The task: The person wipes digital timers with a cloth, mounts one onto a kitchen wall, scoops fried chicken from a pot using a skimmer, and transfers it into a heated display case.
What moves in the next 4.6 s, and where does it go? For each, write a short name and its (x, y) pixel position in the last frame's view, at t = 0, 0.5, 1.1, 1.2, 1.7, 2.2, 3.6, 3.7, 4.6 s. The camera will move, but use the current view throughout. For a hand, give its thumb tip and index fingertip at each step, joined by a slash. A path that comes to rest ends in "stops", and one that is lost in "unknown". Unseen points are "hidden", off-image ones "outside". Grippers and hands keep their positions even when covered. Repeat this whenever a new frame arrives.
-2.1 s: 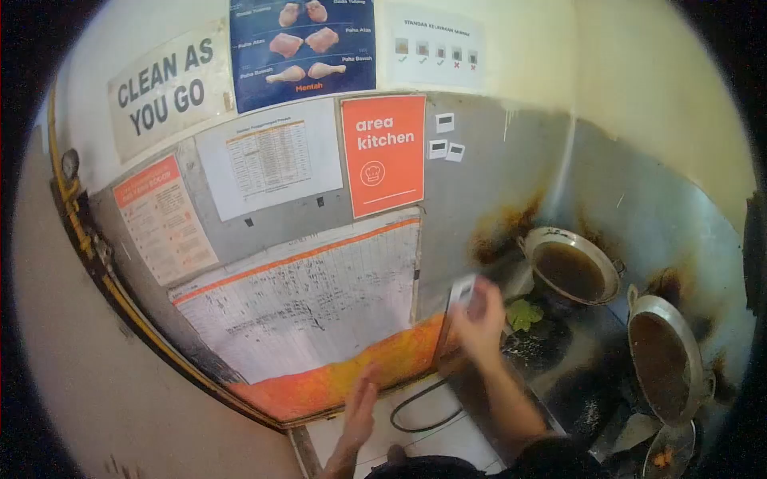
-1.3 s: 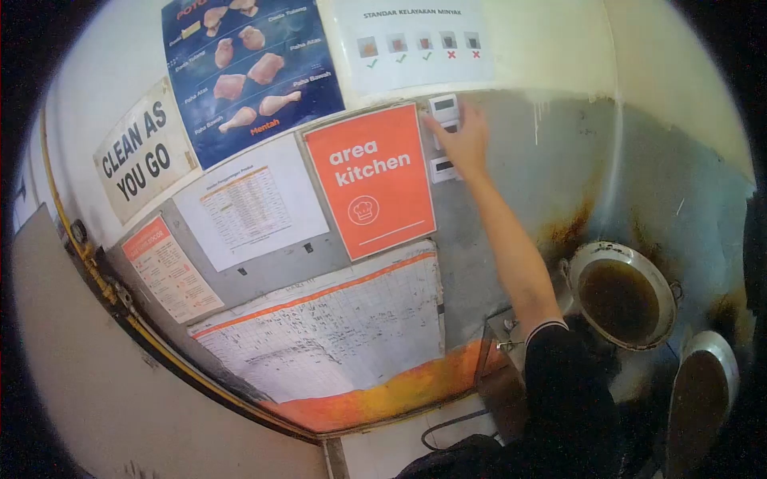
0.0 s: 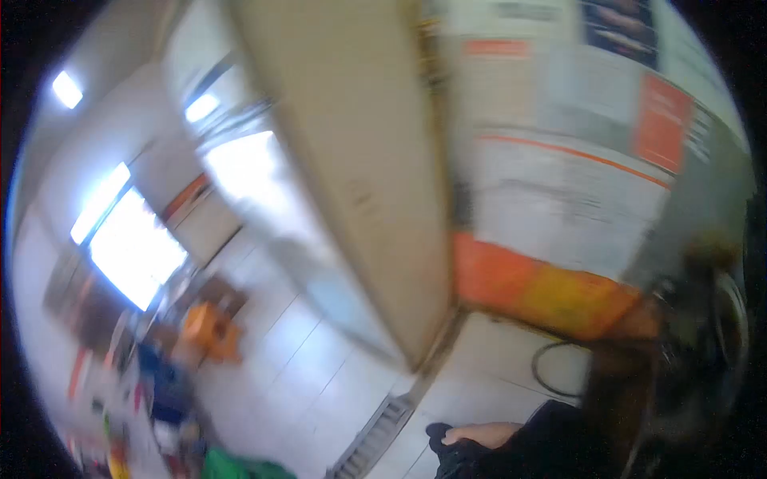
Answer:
left hand: (394, 468)/(390, 463) outside (214, 439)/(217, 441) (187, 422)/(188, 422) (185, 379)/(188, 385) (167, 311)/(169, 311) (175, 411)/(175, 417) (200, 428)/(205, 431) outside
right hand: (443, 437)/(453, 433) (318, 404)/(320, 402) (235, 382)/(244, 380) (220, 366)/(230, 372) (200, 335)/(203, 336) (193, 299)/(199, 300) (195, 424)/(196, 423) (197, 441)/(200, 439) outside

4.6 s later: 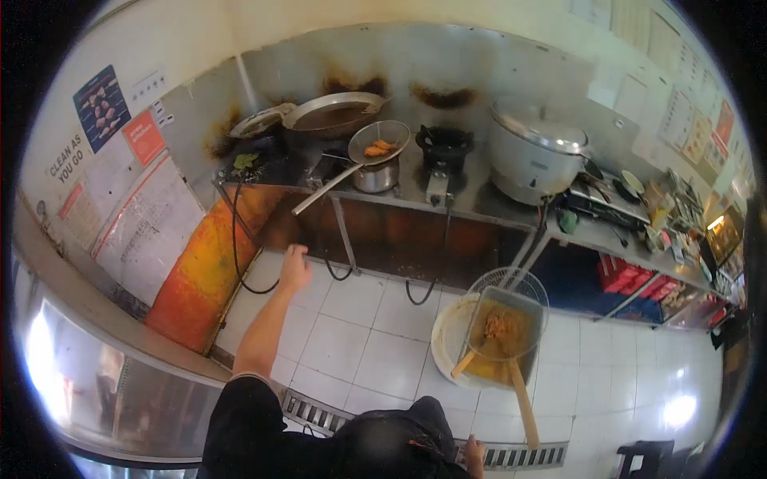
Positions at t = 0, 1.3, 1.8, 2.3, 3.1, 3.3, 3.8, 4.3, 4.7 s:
long-handled mesh skimmer: (363, 160) (386, 159) (502, 255) (605, 360) (655, 365) (671, 357) (701, 342) (722, 324) (733, 313)
fried chicken pieces: (380, 148) (400, 146) (522, 239) (620, 345) (657, 354) (669, 349) (700, 341) (721, 323) (733, 312)
left hand: (306, 261)/(305, 250) (325, 172)/(329, 176) (420, 294)/(425, 301) (571, 413)/(570, 416) (659, 396)/(657, 395) (688, 385)/(684, 384) (712, 342)/(711, 345) unknown
right hand: (470, 435)/(466, 445) (402, 354)/(396, 358) (390, 449)/(385, 449) outside (605, 458)/(601, 466) (661, 405)/(655, 408) (663, 425)/(659, 428) unknown

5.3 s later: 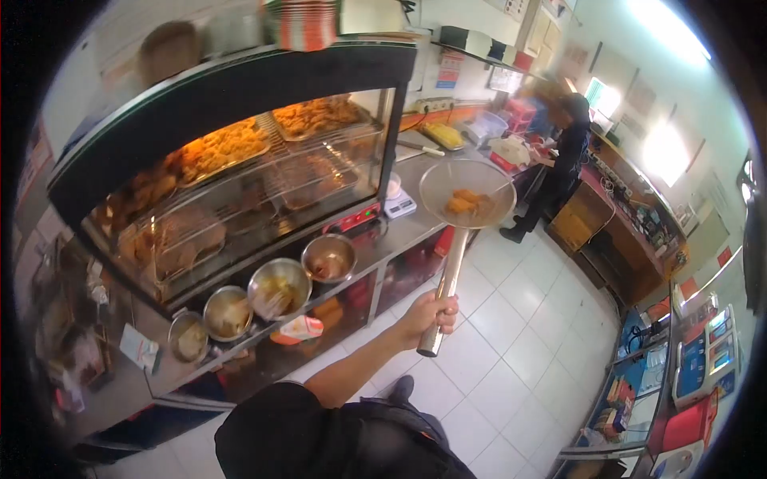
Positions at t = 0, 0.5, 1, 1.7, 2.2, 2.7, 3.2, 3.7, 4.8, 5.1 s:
long-handled mesh skimmer: (463, 222) (432, 144) (409, 118) (394, 113) (408, 102) (519, 170) (607, 424) hidden hidden hidden
fried chicken pieces: (466, 202) (414, 150) (384, 146) (375, 139) (376, 146) (376, 146) hidden hidden hidden hidden
left hand: (457, 299)/(451, 302) (455, 161)/(457, 163) (442, 92)/(444, 91) (419, 92)/(428, 91) (443, 107)/(454, 104) (586, 211)/(581, 211) outside unknown
right hand: (429, 451)/(426, 453) (537, 279)/(534, 281) (479, 287)/(477, 291) (482, 271)/(480, 275) (494, 301)/(492, 305) (481, 370)/(478, 373) outside outside unknown

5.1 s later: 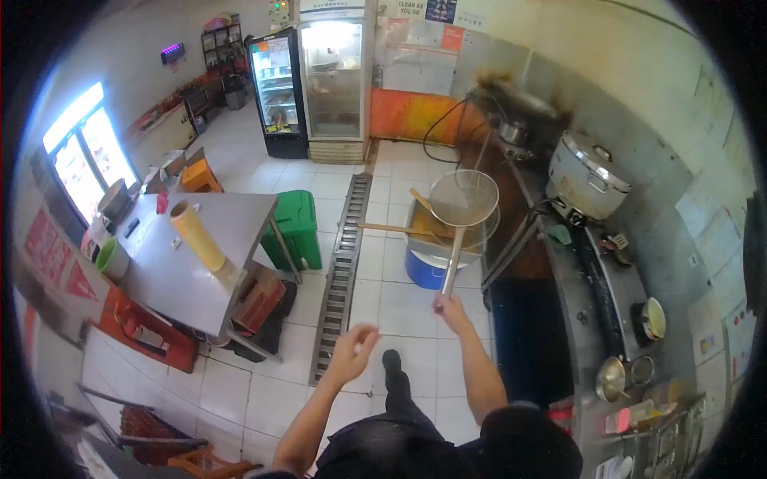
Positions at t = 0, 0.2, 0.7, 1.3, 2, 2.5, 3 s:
long-handled mesh skimmer: (461, 220) (451, 234) (450, 235) (458, 238) stops
roll of plastic wrap: (198, 237) (198, 237) (198, 237) (201, 233) (290, 263) (269, 316) (242, 333)
left hand: (374, 341)/(374, 336) (346, 377)/(342, 375) (328, 319)/(327, 327) (209, 188)/(202, 191) (252, 255)/(261, 261) (259, 309)/(260, 310) (238, 317)/(236, 319)
right hand: (437, 296)/(437, 303) (440, 267)/(438, 273) (434, 284)/(430, 295) (359, 219)/(360, 223) (243, 213)/(240, 205) (226, 250)/(220, 240) (226, 249)/(221, 242)

